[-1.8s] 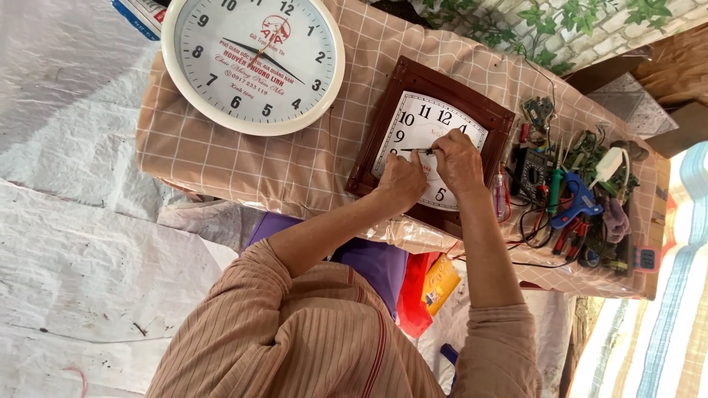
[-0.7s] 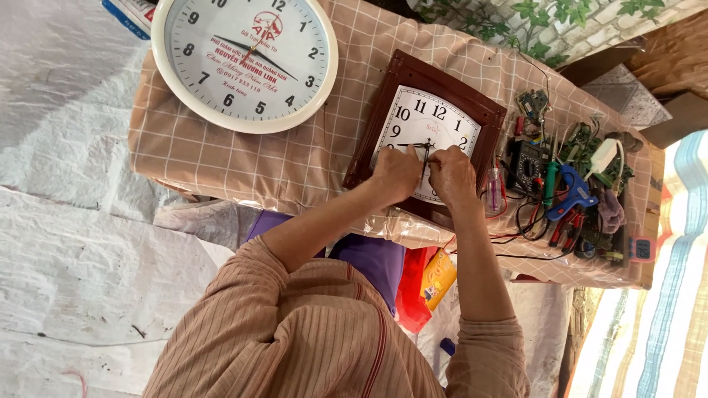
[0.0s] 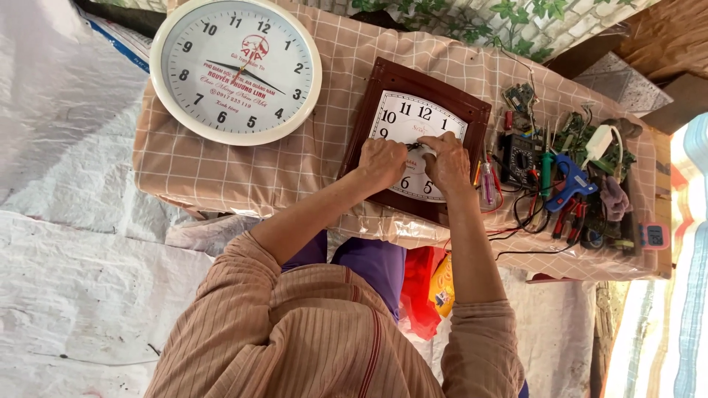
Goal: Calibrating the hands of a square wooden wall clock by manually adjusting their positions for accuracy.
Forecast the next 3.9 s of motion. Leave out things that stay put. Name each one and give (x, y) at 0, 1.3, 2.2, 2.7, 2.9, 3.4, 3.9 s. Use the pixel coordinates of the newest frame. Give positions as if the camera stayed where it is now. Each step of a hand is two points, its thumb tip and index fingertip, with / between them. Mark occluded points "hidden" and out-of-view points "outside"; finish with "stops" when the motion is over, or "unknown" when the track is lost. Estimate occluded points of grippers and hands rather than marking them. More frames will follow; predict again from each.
long black minute hand: (407, 148) (412, 140) (410, 138) (412, 137) (414, 135) (434, 134) (437, 139)
left hand: (401, 158)/(393, 163) (406, 133)/(399, 136) (397, 130)/(400, 134) (401, 124)/(402, 130) (406, 123)/(404, 129) (422, 129)/(419, 128) (416, 139)/(418, 142)

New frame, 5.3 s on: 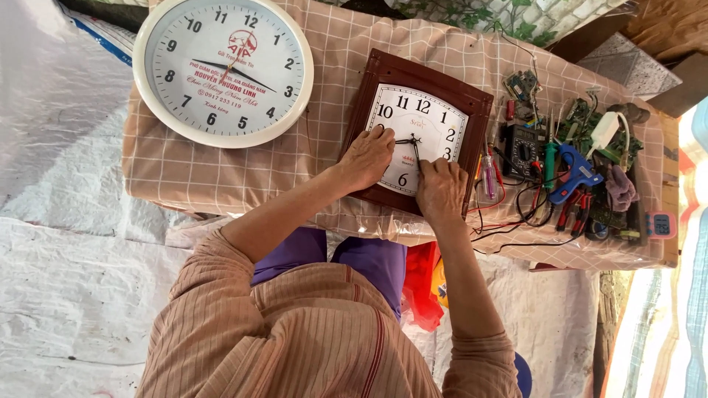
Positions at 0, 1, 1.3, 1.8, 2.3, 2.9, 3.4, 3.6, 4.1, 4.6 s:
long black minute hand: (418, 156) (402, 149) (396, 150) (395, 147) (401, 142) stops
left hand: (380, 155)/(385, 153) (382, 158)/(389, 149) (367, 128)/(375, 103) (371, 148)/(351, 118) (387, 152)/(386, 130) (410, 173)/(406, 147) (409, 172)/(400, 151) (407, 172)/(401, 147) stops
right hand: (423, 175)/(421, 166) (421, 141)/(419, 143) (418, 143)/(417, 143) (420, 146)/(421, 144) (419, 146)/(417, 145) (419, 146)/(415, 143) (420, 145)/(418, 145) (423, 145)/(419, 146) (416, 148)/(417, 145) (416, 146)/(417, 146)

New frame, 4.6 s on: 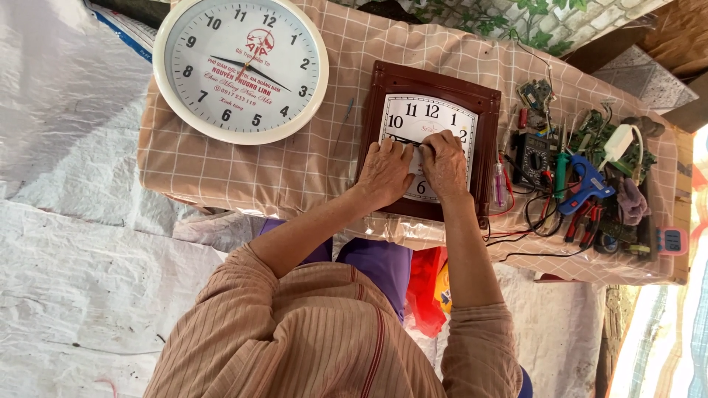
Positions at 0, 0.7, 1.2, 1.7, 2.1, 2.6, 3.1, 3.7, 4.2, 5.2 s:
long black minute hand: (406, 139) (412, 131) (411, 133) (428, 127) (427, 127) (432, 142) (429, 151) (422, 169) stops
left hand: (412, 174)/(410, 146) (415, 173)/(409, 143) (413, 174)/(405, 145) (409, 174)/(402, 144) (410, 174)/(403, 145) (410, 173)/(402, 145) (412, 173)/(403, 153) (414, 173)/(407, 143) (391, 145)/(385, 148) (348, 129)/(345, 128)
right hand: (423, 147)/(424, 147) (424, 143)/(428, 140) (428, 146)/(427, 147) (430, 147)/(430, 150) (427, 147)/(421, 147) (429, 147)/(427, 146) (428, 147)/(430, 148) (424, 147)/(422, 144) (433, 170)/(431, 161) (434, 192)/(431, 187)

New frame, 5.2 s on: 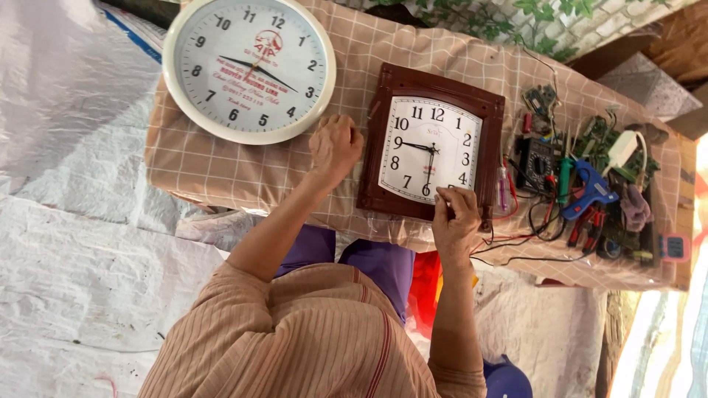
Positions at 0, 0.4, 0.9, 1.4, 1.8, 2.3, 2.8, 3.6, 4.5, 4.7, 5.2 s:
short black hour hand: (416, 146) (416, 146) (416, 146) (416, 146) (416, 146) (416, 146) (416, 146) (425, 147) (421, 135) (427, 134) (427, 133)
left hand: (353, 132)/(350, 130) (413, 166)/(408, 171) (408, 150)/(411, 153) (409, 152)/(410, 152) (405, 150)/(410, 152) (409, 148)/(410, 150) (407, 148)/(409, 150) (412, 144)/(409, 147) (416, 159)/(415, 156) (418, 159)/(415, 156) (422, 127)/(414, 131)
right hand: (439, 195)/(436, 190) (442, 164)/(439, 156) (437, 148)/(437, 146) (436, 149)/(435, 147) (435, 150)/(433, 146) (434, 151)/(434, 149) (434, 150)/(434, 148) (435, 150)/(437, 148) (435, 149)/(435, 150) (433, 149)/(435, 149) (433, 147)/(437, 142)

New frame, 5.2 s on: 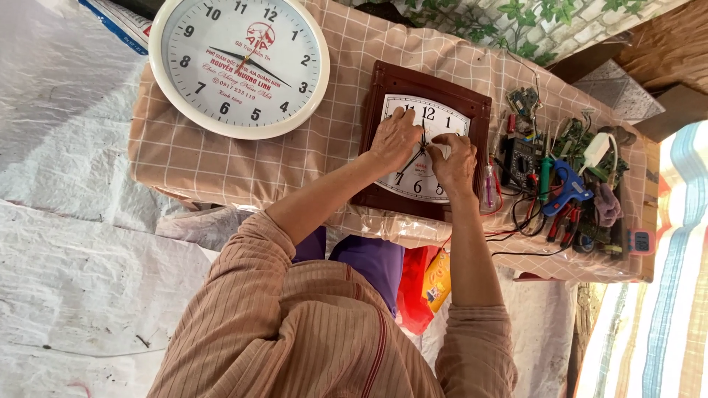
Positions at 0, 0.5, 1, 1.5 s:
left hand: (420, 127)/(412, 131) (411, 133)/(411, 136) (409, 134)/(416, 130) (409, 143)/(412, 145)

